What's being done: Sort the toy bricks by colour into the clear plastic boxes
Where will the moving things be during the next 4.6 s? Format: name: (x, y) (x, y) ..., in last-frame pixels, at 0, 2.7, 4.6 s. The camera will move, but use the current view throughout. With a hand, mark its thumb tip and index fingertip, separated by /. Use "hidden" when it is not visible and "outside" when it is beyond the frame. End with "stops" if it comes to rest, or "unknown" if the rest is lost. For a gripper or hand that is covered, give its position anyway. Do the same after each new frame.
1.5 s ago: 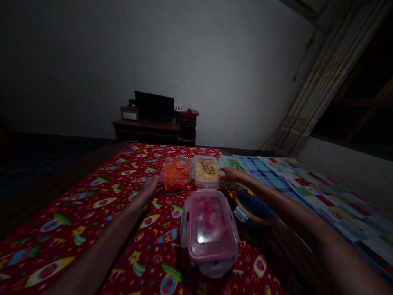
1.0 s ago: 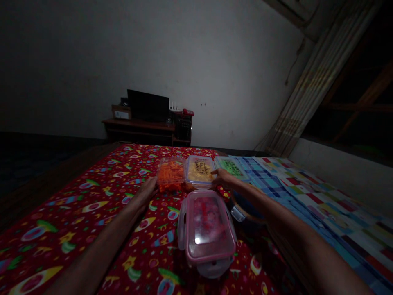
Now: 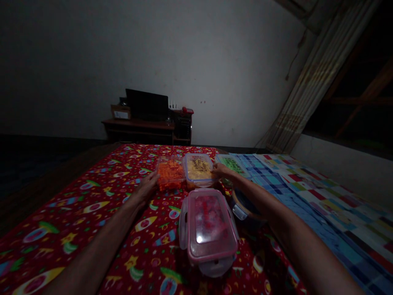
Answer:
right hand: (226, 182)/(220, 169) (208, 171)/(207, 169) (249, 169)/(242, 165)

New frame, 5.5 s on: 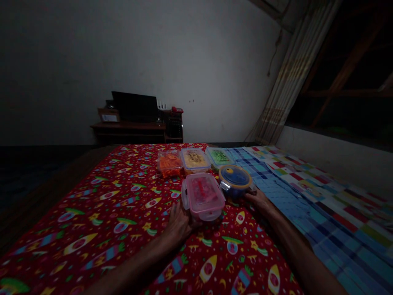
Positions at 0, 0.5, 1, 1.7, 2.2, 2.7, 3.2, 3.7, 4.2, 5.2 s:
left hand: (202, 221)/(199, 197) (198, 212)/(200, 200) (196, 220)/(196, 204) (159, 243)/(167, 227) (157, 244)/(164, 229) stops
right hand: (244, 193)/(241, 184) (240, 188)/(237, 186) (243, 194)/(239, 191) (170, 258)/(180, 260) (169, 253)/(174, 251) (168, 256)/(175, 256) (169, 254)/(174, 256) (169, 255)/(175, 257) (169, 255)/(174, 255) (169, 254)/(175, 253)

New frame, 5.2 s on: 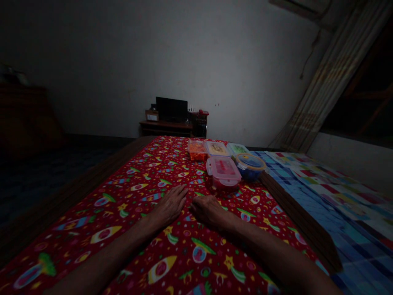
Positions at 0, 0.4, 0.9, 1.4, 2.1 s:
left hand: (184, 200)/(189, 191) (184, 199)/(189, 191) (184, 199)/(189, 191) (184, 199)/(189, 191) (191, 182)/(193, 187)
right hand: (192, 207)/(196, 209) (192, 208)/(196, 211) (192, 207)/(196, 210) (193, 207)/(196, 210) (194, 217)/(196, 220)

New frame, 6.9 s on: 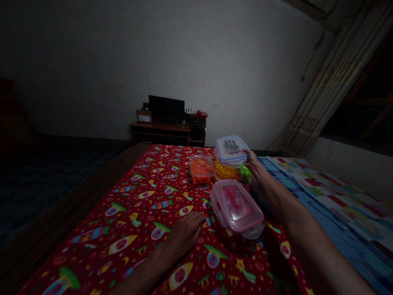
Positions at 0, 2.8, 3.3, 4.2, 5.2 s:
blue-rimmed lid with dark print: hidden (146, 172) (151, 172) (147, 180) (147, 180)
pink-rimmed rectangular lid: (237, 206) (272, 185) (272, 183) (305, 150) (146, 173)
round yellow-rimmed lid: hidden (268, 192) (270, 191) (291, 156) (147, 168)
left hand: (198, 225)/(207, 222) (133, 180)/(125, 169) (154, 173)/(154, 159) (189, 184)/(193, 169) (135, 167)/(135, 165)

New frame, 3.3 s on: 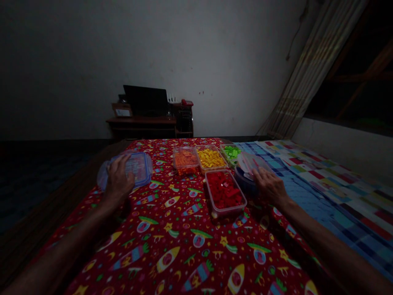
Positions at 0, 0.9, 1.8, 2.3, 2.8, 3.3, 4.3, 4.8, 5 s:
blue-rimmed lid with dark print: (128, 169) (124, 178) stops
pink-rimmed rectangular lid: (254, 166) (283, 131) (123, 171) stops
round yellow-rimmed lid: (251, 174) (271, 138) (123, 165) (119, 168) (116, 171) stops
small transparent lid: (186, 157) (186, 157) (186, 157) (184, 156) (166, 130) (123, 169) (116, 167) stops
left hand: (132, 169)/(130, 155) (170, 176)/(173, 161) (112, 166)/(110, 163) unknown
right hand: (257, 177)/(252, 171) (290, 137)/(290, 134) (186, 169)/(184, 164) (187, 165)/(188, 169) (170, 135)/(170, 135) (128, 169)/(133, 169) unknown

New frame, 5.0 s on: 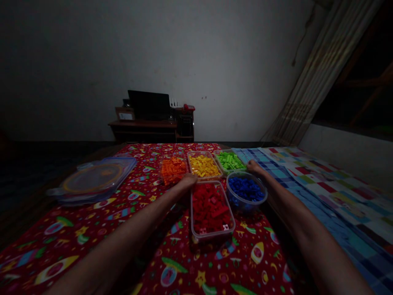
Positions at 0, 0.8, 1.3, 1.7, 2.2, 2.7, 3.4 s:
clear box of yellow bricks: (203, 166) (204, 150) (112, 208) (107, 214) (100, 222) (110, 221) (81, 252)
clear box of green bricks: (232, 163) (239, 148) (187, 188) (148, 227) (131, 206) (144, 219) (137, 222)

